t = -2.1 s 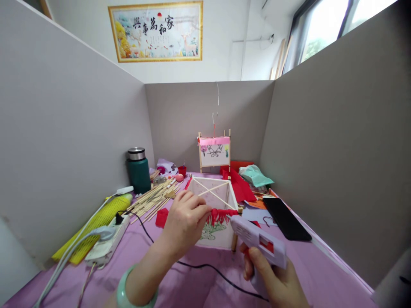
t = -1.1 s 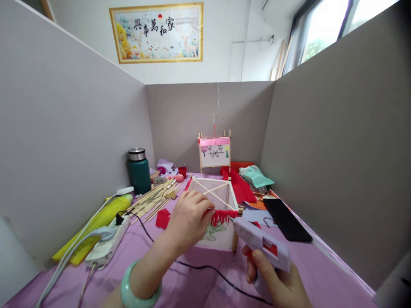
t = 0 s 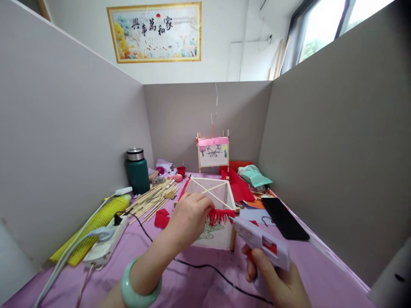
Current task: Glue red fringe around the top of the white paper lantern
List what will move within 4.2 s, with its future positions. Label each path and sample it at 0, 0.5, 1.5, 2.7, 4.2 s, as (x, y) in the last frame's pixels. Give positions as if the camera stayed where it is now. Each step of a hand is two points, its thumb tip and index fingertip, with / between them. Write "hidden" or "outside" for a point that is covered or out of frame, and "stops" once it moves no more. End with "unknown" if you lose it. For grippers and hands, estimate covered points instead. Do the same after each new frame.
lavender hot glue gun: (263, 247) (265, 250) (262, 245) (222, 217) (225, 217)
red fringe strip: (213, 216) (215, 216) (209, 214) (196, 217) (198, 216)
left hand: (208, 206)/(212, 214) (214, 208)/(216, 213) (192, 196)/(198, 197) (190, 209)/(193, 212) (193, 210)/(193, 212)
right hand: (251, 245)/(249, 275) (252, 247)/(243, 260) (251, 243)/(243, 264) (209, 213)/(212, 239) (213, 214)/(219, 244)

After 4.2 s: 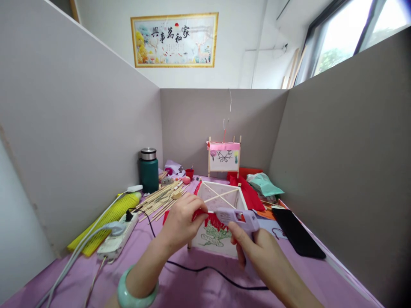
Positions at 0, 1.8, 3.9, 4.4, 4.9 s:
red fringe strip: (213, 220) (222, 221) stops
left hand: (206, 213)/(207, 215) (210, 217)/(218, 214) (213, 210)/(216, 210) (215, 211)/(220, 214) (214, 211)/(217, 217)

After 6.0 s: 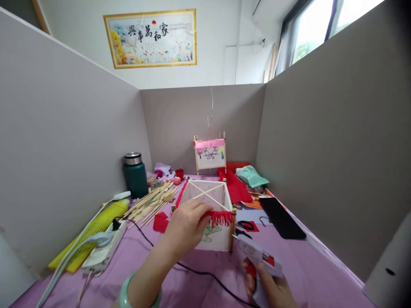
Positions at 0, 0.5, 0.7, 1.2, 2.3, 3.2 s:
red fringe strip: (215, 218) (217, 217) (220, 219) (226, 218) (205, 217) (209, 218)
left hand: (208, 213)/(215, 212) (213, 211)/(217, 214) (215, 212)/(220, 211) (222, 213)/(225, 214) (196, 199)/(199, 203) (204, 209)/(206, 213)

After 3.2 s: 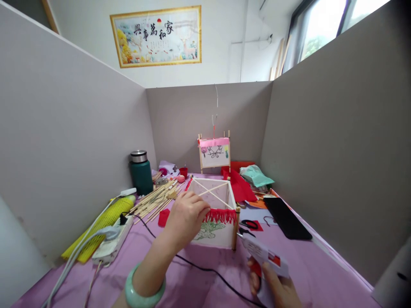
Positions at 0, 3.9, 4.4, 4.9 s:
lavender hot glue gun: (265, 259) (235, 263) (108, 170) hidden
red fringe strip: (213, 216) (185, 193) stops
left hand: (209, 206)/(211, 211) (215, 288)/(217, 274) (119, 194)/(125, 202) unknown

